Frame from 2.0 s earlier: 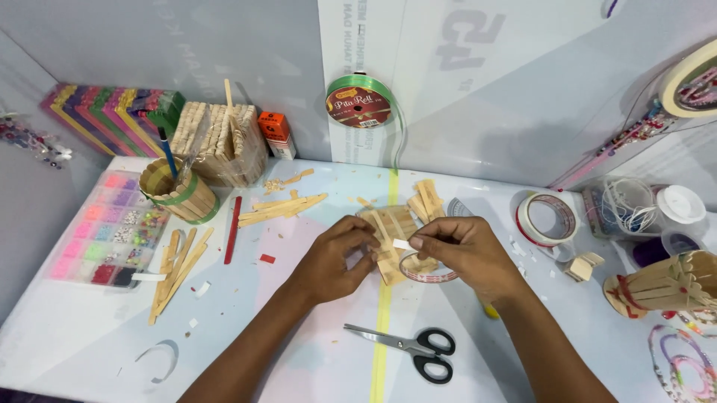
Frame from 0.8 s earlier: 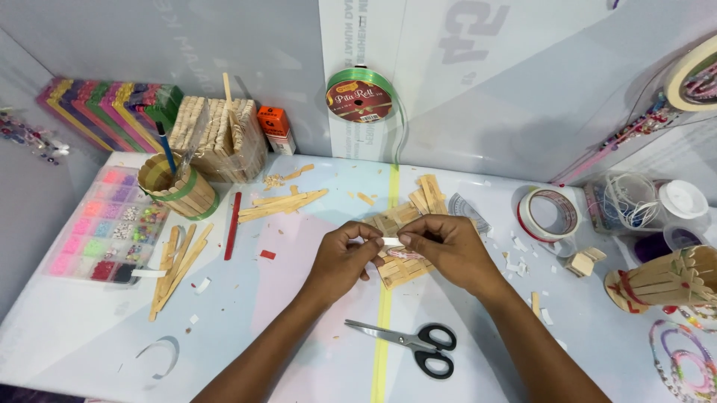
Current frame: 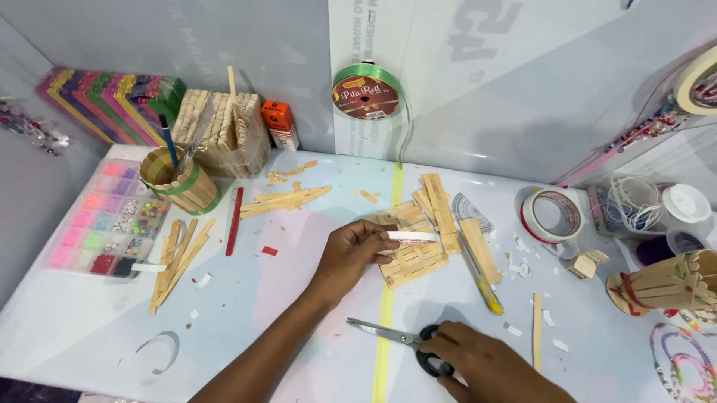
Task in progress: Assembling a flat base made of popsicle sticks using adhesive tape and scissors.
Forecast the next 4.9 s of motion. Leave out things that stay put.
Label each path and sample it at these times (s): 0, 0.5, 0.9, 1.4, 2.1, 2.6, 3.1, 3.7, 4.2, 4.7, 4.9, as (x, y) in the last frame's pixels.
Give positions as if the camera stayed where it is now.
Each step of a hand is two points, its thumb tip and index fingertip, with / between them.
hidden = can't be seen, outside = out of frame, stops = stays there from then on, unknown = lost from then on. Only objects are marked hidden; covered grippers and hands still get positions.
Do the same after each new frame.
black-handled scissors: (411, 339) (420, 339) (434, 333) (406, 315) (402, 308) (401, 301) (402, 301) (405, 300) (416, 288) (455, 275) (452, 271)
thin roll of double-sided tape: (413, 238) (411, 238) (410, 236) (408, 230) (411, 230) (411, 231) (411, 232) (410, 231) (402, 227) (409, 231) (413, 236)
right hand: (443, 379)/(417, 349) (439, 367)/(429, 333) (450, 365)/(437, 332) (413, 332)/(398, 312) (403, 329)/(394, 304) (403, 328)/(393, 298) (403, 325)/(394, 298) (405, 324)/(397, 294) (421, 321)/(421, 286) (455, 305)/(464, 282) (456, 278)/(459, 260)

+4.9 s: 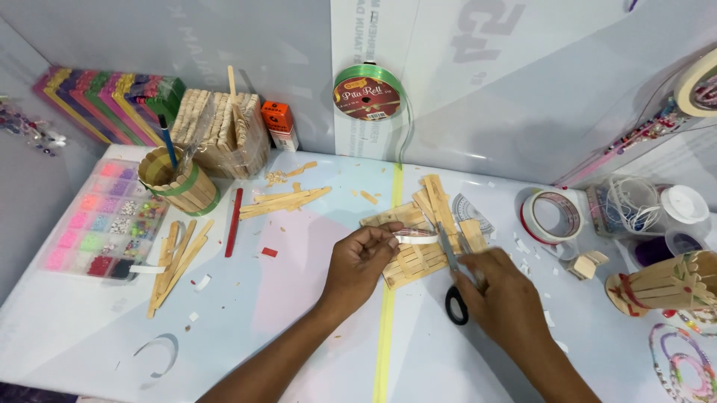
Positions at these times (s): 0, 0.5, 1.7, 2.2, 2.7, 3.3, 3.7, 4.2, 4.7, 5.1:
black-handled scissors: (455, 272) (458, 290) stops
thin roll of double-sided tape: (416, 236) (421, 241) (416, 243) (417, 244) (432, 228) (458, 219) stops
square popsicle-stick panel: (408, 247) (408, 247) (408, 247) (408, 247) (396, 244) (385, 239) (383, 235) (410, 251) (412, 255) (408, 257)
left hand: (394, 243)/(396, 248) (393, 246)/(396, 241) (388, 254)/(390, 251) (367, 246)/(370, 210) (359, 233)/(362, 210) (348, 230)/(354, 215) (350, 218)/(352, 213) (396, 250)/(397, 256) (400, 260)/(398, 264) (401, 263)/(399, 266)
right hand: (457, 278)/(461, 260) (424, 264)/(415, 258) (409, 263)/(407, 262) (408, 279)/(409, 273) (435, 254)/(428, 247) (424, 258)/(428, 236) (406, 271)/(416, 234) (411, 275)/(424, 240) (426, 265)/(421, 270) (425, 267)/(424, 273)

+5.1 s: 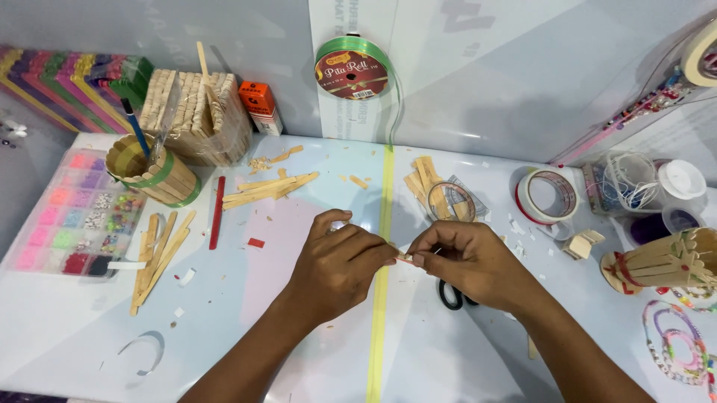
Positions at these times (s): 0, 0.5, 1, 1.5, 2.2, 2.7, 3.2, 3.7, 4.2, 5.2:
square popsicle-stick panel: (397, 254) (395, 254) (398, 255) (399, 255) (401, 254) (394, 247) (394, 243) (389, 239) (389, 240) (372, 228)
right hand: (417, 257)/(417, 264) (418, 258)/(417, 264) (418, 259)/(419, 266) (420, 256)/(421, 264) (421, 257)/(420, 261) (428, 248)/(422, 255) (412, 251)/(405, 252) stops

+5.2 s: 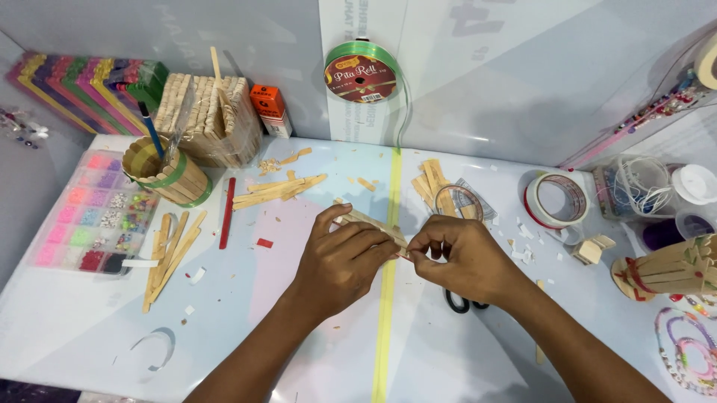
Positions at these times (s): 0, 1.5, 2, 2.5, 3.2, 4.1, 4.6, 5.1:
square popsicle-stick panel: (379, 229) (375, 225) (382, 227) (415, 185) (409, 188) (377, 225) stops
left hand: (394, 249)/(396, 249) (387, 247)/(390, 252) (394, 257)/(401, 266) (376, 231)/(373, 225) (384, 233)/(383, 235) (346, 213)/(346, 211) (344, 212)/(345, 221) (345, 213)/(347, 217)
right hand: (412, 258)/(411, 258) (430, 226)/(417, 224) (428, 232)/(417, 235) (451, 213)/(454, 209) (440, 225)/(447, 217) (417, 251)/(422, 250) (408, 255)/(414, 250) (406, 257)/(415, 263)

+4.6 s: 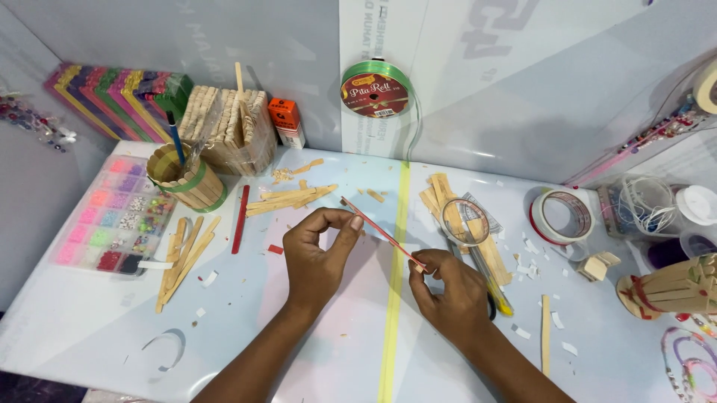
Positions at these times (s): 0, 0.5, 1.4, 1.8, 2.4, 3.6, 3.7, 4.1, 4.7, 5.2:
black-handled scissors: (459, 255) (459, 255) (459, 255) (459, 255) (459, 255) (477, 279) (478, 276) (478, 280) (495, 289) (482, 286)
thin roll of double-sided tape: (465, 222) (465, 222) (469, 219) (470, 210) (432, 249) (433, 289) stops
square popsicle-stick panel: (383, 233) (382, 232) (393, 226) (385, 249) stops
left hand: (357, 219)/(357, 228) (358, 220)/(360, 224) (384, 242)/(388, 244) (395, 280)/(398, 285) (402, 258)/(412, 251) (409, 270)/(411, 273) (406, 268)/(410, 271) (408, 270)/(410, 277) (419, 294)/(411, 269) (418, 294)/(411, 272)
right hand: (416, 263)/(423, 259) (414, 265)/(423, 271) (460, 242)/(456, 235) (463, 236)/(460, 229) (425, 273)/(417, 260) (459, 311)/(468, 284) (464, 304)/(471, 286) (472, 306)/(474, 291) (524, 320)/(500, 297) (511, 310)/(484, 293)

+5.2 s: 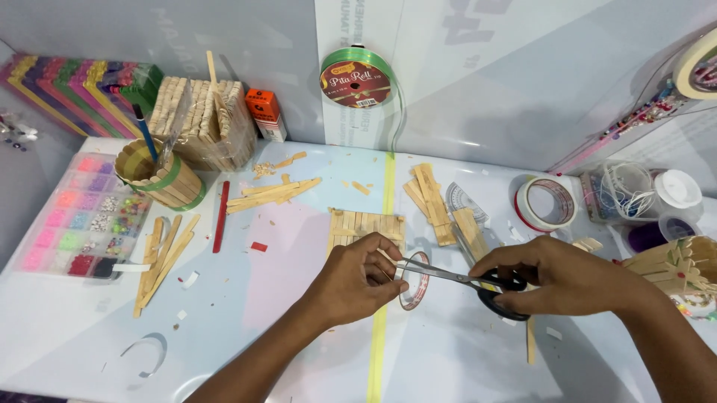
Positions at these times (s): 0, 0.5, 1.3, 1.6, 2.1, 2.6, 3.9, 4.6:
black-handled scissors: (467, 280) (456, 275) (461, 275) (463, 274) (462, 274) (461, 276) (460, 273) (471, 240)
thin roll of double-sided tape: (414, 281) (414, 280) (414, 284) (414, 283) (415, 283) (414, 283) (415, 283) (429, 297)
left hand: (405, 287)/(397, 265) (404, 288)/(397, 266) (404, 287)/(397, 263) (404, 287)/(397, 263) (403, 287)/(396, 263) (404, 286)/(397, 262) (403, 287)/(397, 263) (415, 299)/(405, 259)
right hand: (497, 299)/(471, 283) (480, 292)/(455, 277) (489, 292)/(462, 275) (491, 290)/(462, 272) (490, 289)/(461, 272) (488, 292)/(459, 277) (487, 290)/(459, 275) (496, 267)/(479, 236)

